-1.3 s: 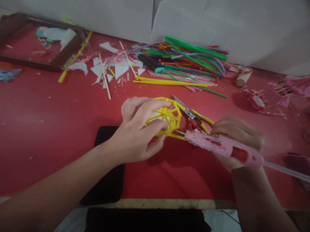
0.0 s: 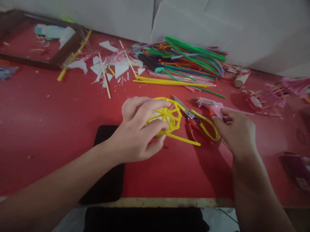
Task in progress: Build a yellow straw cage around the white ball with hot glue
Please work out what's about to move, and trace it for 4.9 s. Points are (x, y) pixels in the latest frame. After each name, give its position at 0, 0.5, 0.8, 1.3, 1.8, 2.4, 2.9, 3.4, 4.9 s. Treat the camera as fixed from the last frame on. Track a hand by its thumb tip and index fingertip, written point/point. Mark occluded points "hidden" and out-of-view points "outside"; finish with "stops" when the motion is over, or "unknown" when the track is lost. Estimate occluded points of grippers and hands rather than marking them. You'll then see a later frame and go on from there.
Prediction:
left hand: (161, 132)/(165, 130) (161, 132)/(164, 130) (161, 133)/(164, 130) (161, 136)/(165, 130) (163, 135)/(165, 130) (165, 134)/(164, 130) (166, 135)/(165, 132) (165, 135)/(164, 132) (168, 137)/(167, 132)
right hand: (214, 116)/(219, 112) (180, 141)/(180, 141) (181, 142)/(179, 142) (178, 146)/(177, 146) (182, 140)/(178, 141) (182, 136)/(180, 137) (184, 133)/(181, 132) (182, 134)/(177, 131) (178, 140)/(172, 137)

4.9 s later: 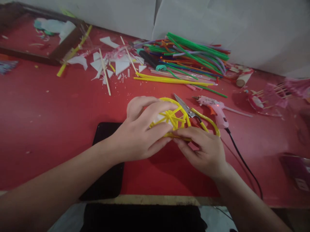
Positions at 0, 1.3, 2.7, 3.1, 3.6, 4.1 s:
left hand: (168, 135)/(167, 130) (165, 134)/(166, 132) (164, 134)/(163, 133) (161, 136)/(164, 133) (162, 135)/(164, 134) (162, 133)/(164, 132)
right hand: (178, 138)/(172, 135) (180, 138)/(179, 127) (183, 132)/(178, 130) (186, 130)/(178, 130) (188, 129)/(177, 129) (182, 139)/(184, 136)

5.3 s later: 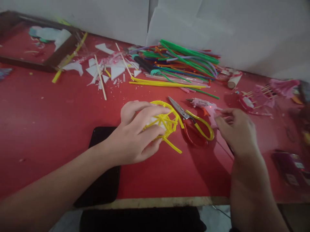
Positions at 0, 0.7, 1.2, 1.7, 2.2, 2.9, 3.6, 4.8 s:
yellow straw cage with white ball: (161, 121) (160, 120) (155, 115) (155, 115) (155, 115) (155, 115) (155, 115) (159, 118)
pink hot glue gun: (209, 110) (224, 112) (206, 142) (203, 143) (204, 142) (208, 140) (210, 138) hidden
left hand: (157, 135)/(159, 135) (156, 133)/(160, 131) (154, 127)/(157, 128) (154, 129)/(157, 128) (155, 129)/(157, 128) (155, 129)/(157, 128) (155, 129)/(157, 128) (157, 134)/(159, 133)
right hand: (215, 116)/(218, 116) (206, 120)/(208, 122) (199, 143)/(195, 136) (197, 142)/(194, 141) (199, 140)/(197, 141) (203, 140)/(200, 137) (204, 137)/(203, 138) unknown

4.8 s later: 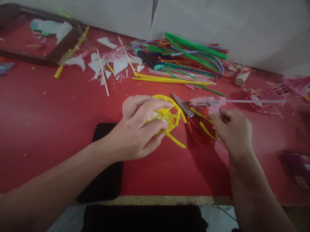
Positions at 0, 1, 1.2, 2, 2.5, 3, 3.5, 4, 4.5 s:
yellow straw cage with white ball: (162, 115) (166, 118) (166, 118) (166, 120) stops
left hand: (160, 131)/(162, 130) (160, 134)/(164, 133) (160, 134)/(165, 133) (162, 136)/(165, 136) (161, 136)/(167, 136) (165, 138)/(164, 133) (168, 138)/(164, 135) (164, 136)/(163, 137) (164, 136)/(163, 137)

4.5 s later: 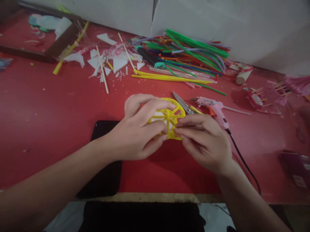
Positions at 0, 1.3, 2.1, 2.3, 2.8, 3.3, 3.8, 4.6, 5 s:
left hand: (163, 134)/(162, 134) (163, 133)/(164, 130) (165, 132)/(165, 131) (167, 134)/(166, 131) (165, 130)/(163, 129) (163, 130)/(164, 129) (164, 134)/(170, 135) (161, 135)/(171, 123) (162, 131)/(164, 108)
right hand: (184, 135)/(173, 133) (179, 138)/(172, 136) (173, 137)/(183, 124) (172, 137)/(183, 125) (176, 137)/(181, 130) (187, 129)/(181, 127) (183, 138)/(182, 135) (178, 138)/(175, 138) (184, 133)/(177, 136)

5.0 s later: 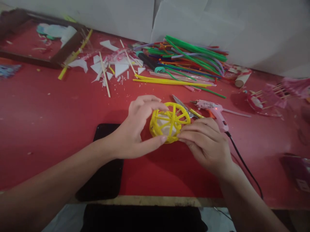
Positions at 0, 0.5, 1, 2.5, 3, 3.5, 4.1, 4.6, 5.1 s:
yellow straw cage with white ball: (168, 122) (165, 122) (162, 119) (161, 118) (160, 117) (153, 111) stops
pink hot glue gun: (214, 111) (214, 111) (214, 111) (214, 111) (214, 118) (213, 131) (204, 135) (204, 135) (206, 133)
left hand: (162, 134)/(164, 112) (165, 137)/(167, 136) (162, 134)/(162, 134) (163, 131)/(162, 133) (162, 130)/(160, 131) (157, 122)/(158, 124) stops
right hand: (184, 136)/(177, 139) (182, 136)/(172, 140) (178, 135)/(177, 134) (224, 117)/(229, 114) unknown

